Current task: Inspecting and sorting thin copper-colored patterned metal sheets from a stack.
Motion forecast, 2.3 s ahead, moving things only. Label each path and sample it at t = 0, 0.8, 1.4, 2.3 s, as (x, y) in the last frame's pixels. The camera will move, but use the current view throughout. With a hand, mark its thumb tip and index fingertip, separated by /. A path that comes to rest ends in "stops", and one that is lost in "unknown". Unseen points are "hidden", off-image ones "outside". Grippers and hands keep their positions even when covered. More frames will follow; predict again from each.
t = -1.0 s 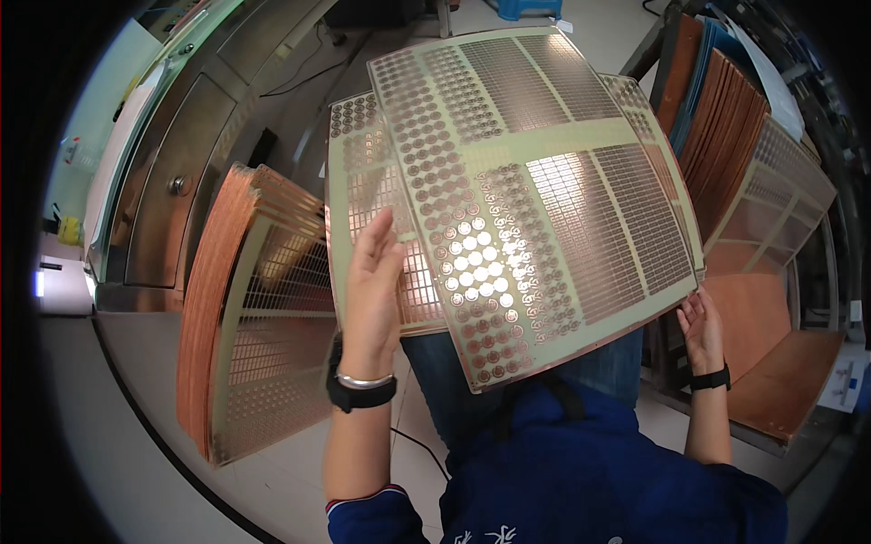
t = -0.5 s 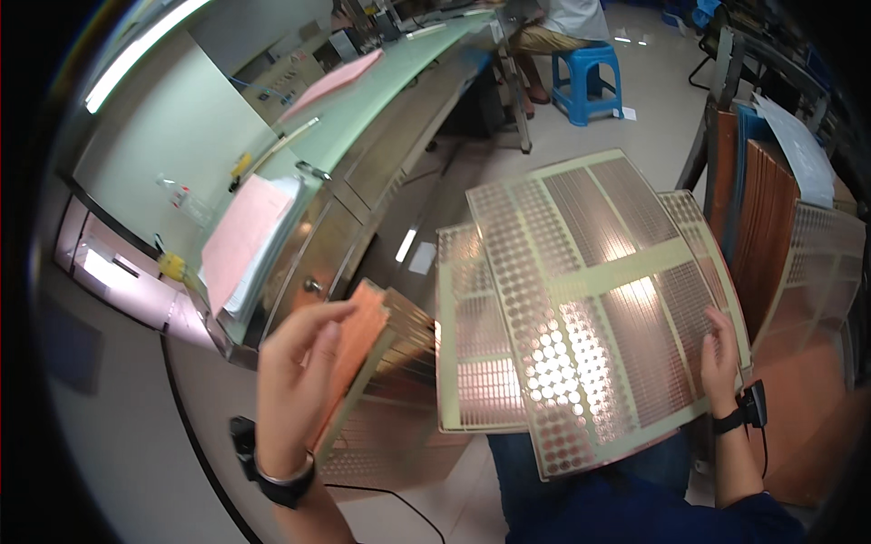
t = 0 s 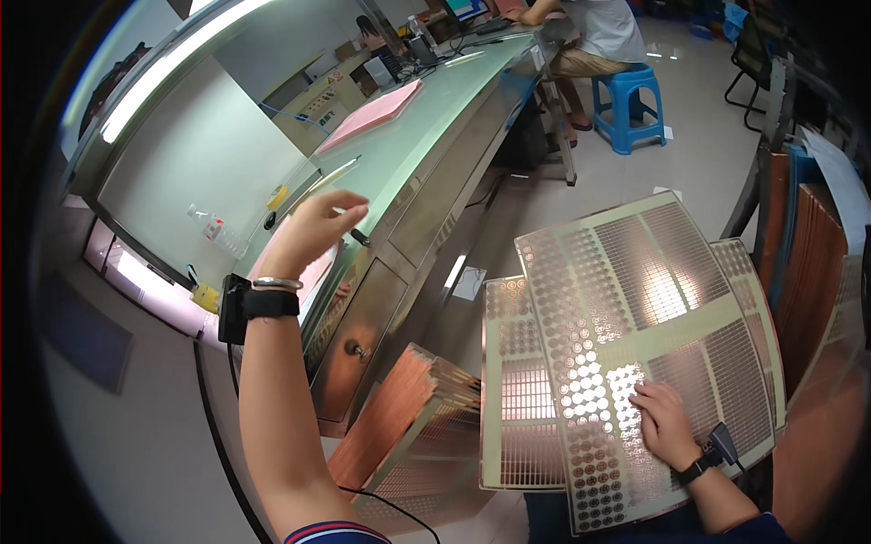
left hand: (363, 212)/(363, 203) (358, 242)/(346, 239) (327, 171)/(320, 152) (274, 269)/(262, 238)

